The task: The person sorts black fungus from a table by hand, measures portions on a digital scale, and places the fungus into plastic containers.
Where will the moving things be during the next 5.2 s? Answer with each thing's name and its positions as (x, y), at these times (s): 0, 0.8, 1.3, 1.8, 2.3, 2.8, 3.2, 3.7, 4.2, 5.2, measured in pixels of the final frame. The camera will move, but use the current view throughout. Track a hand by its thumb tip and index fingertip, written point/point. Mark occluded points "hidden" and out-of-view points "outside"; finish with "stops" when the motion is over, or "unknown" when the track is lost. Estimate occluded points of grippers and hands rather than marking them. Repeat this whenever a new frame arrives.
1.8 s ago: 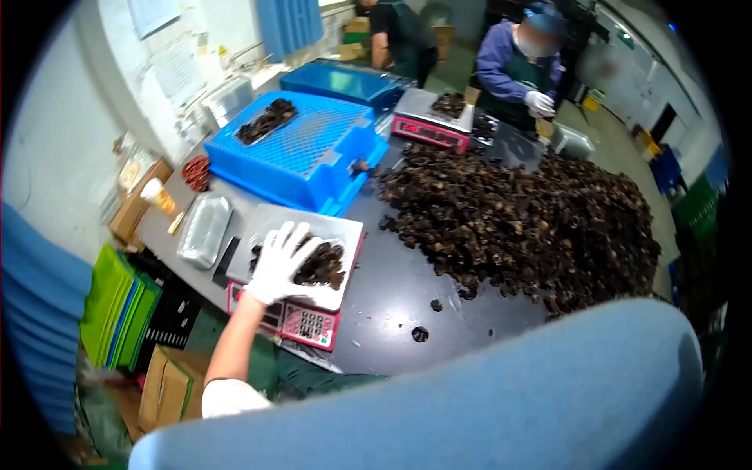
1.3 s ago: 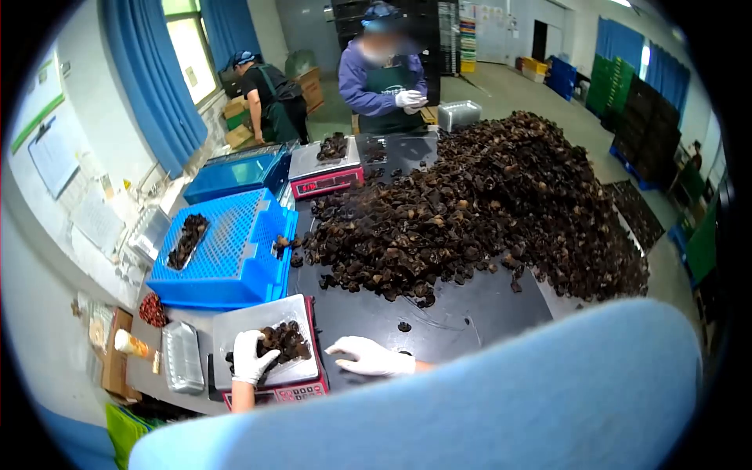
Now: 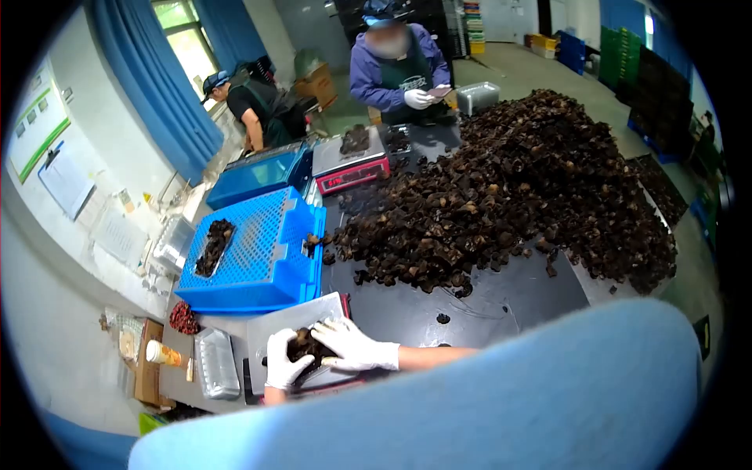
clear plastic tray of black fungus: (304, 350) (295, 338) (257, 270) (241, 243) stops
clear plastic tray: hidden hidden hidden (213, 352) (237, 351) (267, 349) (298, 346) (293, 350) stops
handful of black fungus: hidden hidden hidden hidden hidden hidden hidden (449, 300) (443, 322) (447, 356)
left hand: (313, 359)/(294, 337) (259, 364)/(256, 359) (231, 301)/(229, 298) (226, 342)/(220, 338) (243, 332)/(237, 329) (249, 334)/(241, 330) (306, 362)/(292, 351) (404, 275)/(391, 261) (446, 335)/(440, 318) (415, 362)/(406, 346)
right hand: (325, 361)/(316, 330) (334, 321)/(326, 307) (286, 248)/(286, 244) (386, 300)/(381, 297) (428, 344)/(422, 340) (433, 354)/(427, 348) (468, 274)/(465, 268) (455, 309)/(454, 293) (453, 319)/(449, 297) (452, 319)/(455, 295)

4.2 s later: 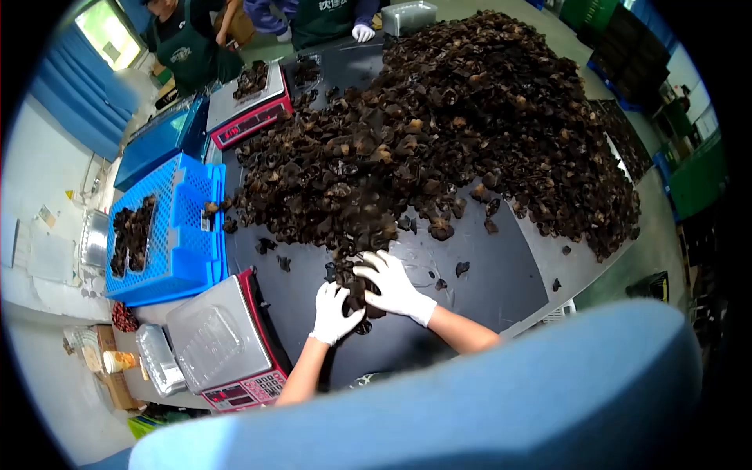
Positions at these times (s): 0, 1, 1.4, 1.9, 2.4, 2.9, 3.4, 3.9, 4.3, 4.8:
handful of black fungus: (356, 298) (365, 337) (343, 344) (349, 342) (335, 346) (348, 342) (350, 342) (352, 325) (379, 302) (357, 298)
brownish piece of fungus: hidden hidden hidden hidden (350, 331) (500, 300) hidden hidden hidden hidden
left hand: (361, 312)/(352, 294) (330, 344)/(317, 329) (310, 338)/(304, 322) (301, 347)/(297, 333) (313, 356)/(304, 342) (309, 352)/(300, 340) (343, 347)/(313, 319) (348, 333)/(339, 313) (294, 322)/(293, 317) (209, 338)/(202, 337)
right hand: (366, 296)/(359, 269) (366, 295)/(365, 268) (362, 359)/(348, 345) (390, 368)/(383, 330) (354, 348)/(347, 343) (535, 329)/(524, 331) (375, 379)/(361, 335) (358, 344)/(343, 319) (374, 290)/(367, 287) (348, 284)/(337, 286)

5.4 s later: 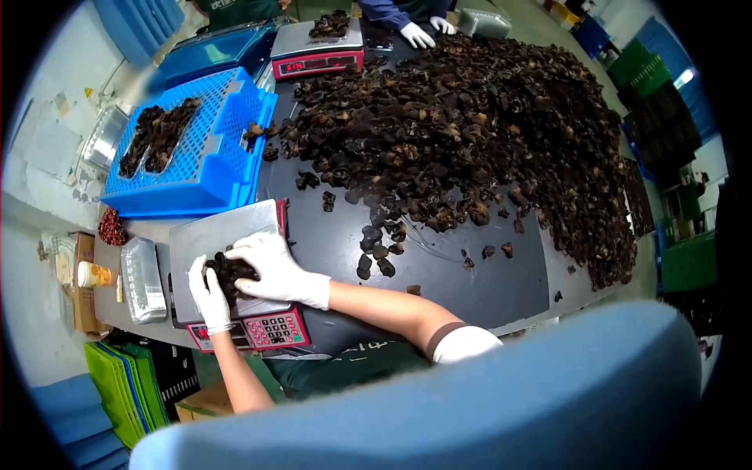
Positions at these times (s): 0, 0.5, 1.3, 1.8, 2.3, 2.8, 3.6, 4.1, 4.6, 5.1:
small handful of black fungus: (377, 249) (379, 255) (409, 289) (410, 265) (411, 241) (420, 240) (222, 279) hidden hidden hidden
left hand: (208, 270)/(203, 258) (302, 303)/(303, 292) (397, 284)/(401, 260) (348, 244)/(347, 240) (368, 199)/(360, 184) (371, 223)/(367, 224) (224, 286)/(201, 263) (163, 305)/(154, 295) (197, 303)/(192, 295) (198, 296)/(200, 288)
right hand: (245, 282)/(235, 254) (377, 245)/(375, 238) (410, 293)/(409, 282) (372, 235)/(374, 214) (401, 240)/(404, 234) (426, 221)/(420, 220) (237, 296)/(220, 267) (312, 251)/(304, 236) (304, 273)/(300, 251) (316, 254)/(313, 230)

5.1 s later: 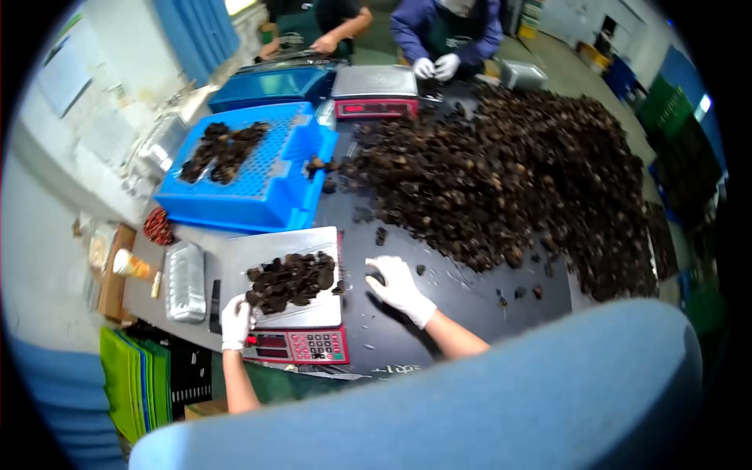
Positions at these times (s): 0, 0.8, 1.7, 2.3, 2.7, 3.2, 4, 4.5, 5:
clear plastic tray: (293, 283) (293, 283) (293, 283) (293, 283) (285, 262) (261, 178) (253, 157) stops
clear plastic tray: hidden hidden hidden hidden hidden hidden (183, 279) (185, 273) (256, 272)
left hand: (247, 303)/(249, 297) (257, 313)/(245, 300) (312, 292)/(309, 279) (226, 310)/(217, 300) (240, 283)/(240, 277) (238, 212)/(230, 210) (180, 281)/(179, 284) (186, 282)/(187, 285) (230, 296)/(228, 294)
right hand: (369, 280)/(369, 258) (383, 239)/(378, 230) (358, 281)/(350, 263) (361, 282)/(360, 260) (333, 259)/(326, 237) (309, 162)/(309, 158) (408, 318)/(403, 311) (404, 314)/(404, 311) (415, 309)/(413, 301)

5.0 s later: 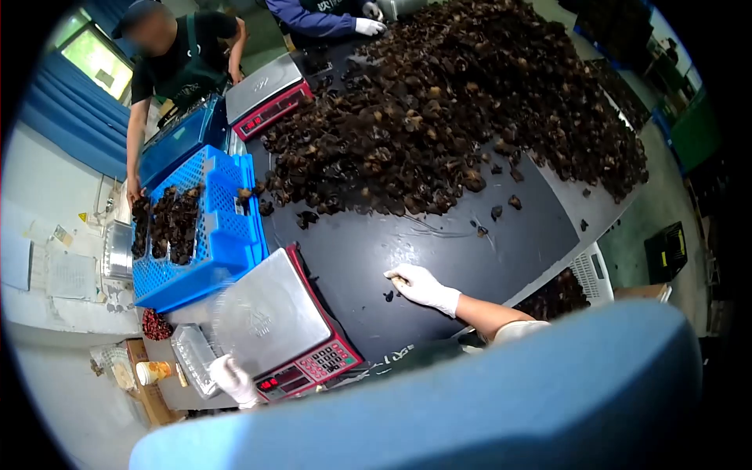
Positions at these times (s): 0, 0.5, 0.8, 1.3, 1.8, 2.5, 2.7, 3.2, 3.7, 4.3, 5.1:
clear plastic tray: (240, 325) (259, 320) stops
handful of black fungus: hidden hidden hidden hidden hidden (417, 226) (433, 226) stops
left hand: (229, 359)/(227, 358) (393, 307)/(376, 285) (459, 300)/(454, 274) (420, 281)/(424, 276) (367, 172)/(357, 157) (401, 263)/(388, 239) (380, 228)/(369, 209) (389, 229)/(377, 209) (382, 225)/(375, 210) (374, 292)/(369, 279) (381, 272)/(377, 263)
right hand: (394, 285)/(389, 277) (440, 303)/(440, 296) (523, 293)/(525, 288) (420, 220)/(424, 223) (526, 164)/(524, 173) (549, 168)/(528, 163) (471, 186)/(476, 167) (486, 196)/(483, 180) (470, 168)/(466, 158) (456, 249)/(451, 233) (576, 252)/(553, 260)

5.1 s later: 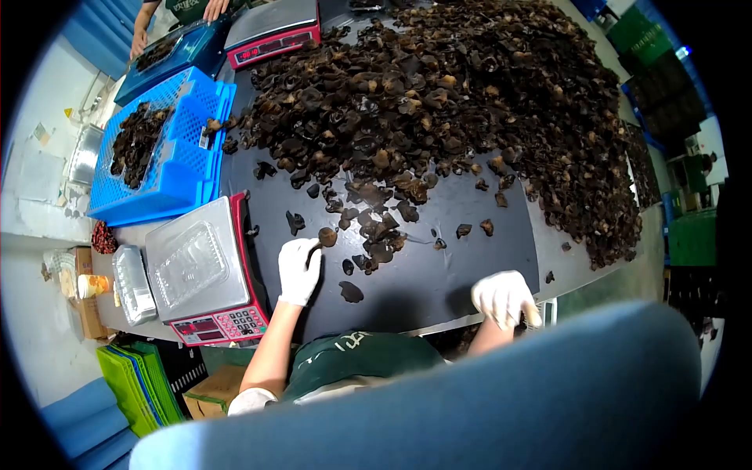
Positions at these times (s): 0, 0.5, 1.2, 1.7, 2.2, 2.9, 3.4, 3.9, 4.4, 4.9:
handful of black fungus: (371, 244) (371, 244) (363, 274) (360, 273) (334, 264) (342, 271) (342, 278) (344, 293) (278, 282) (172, 273)
left hand: (318, 253)/(317, 242) (338, 230)/(336, 223) (348, 221)/(350, 211) (338, 216)/(336, 191) (292, 274)/(292, 259) (308, 225)/(303, 204) (312, 310)/(300, 285) (353, 306)/(336, 272) (270, 271)/(261, 264) (156, 257)/(159, 254)
right hand: (525, 322)/(499, 317) (407, 188)/(415, 171) (375, 295)/(371, 283) (372, 206)/(386, 174) (368, 297)/(363, 269) (331, 216)/(338, 187) (378, 323)/(365, 300) (352, 318)/(334, 277) (263, 296)/(247, 271) (177, 282)/(160, 257)

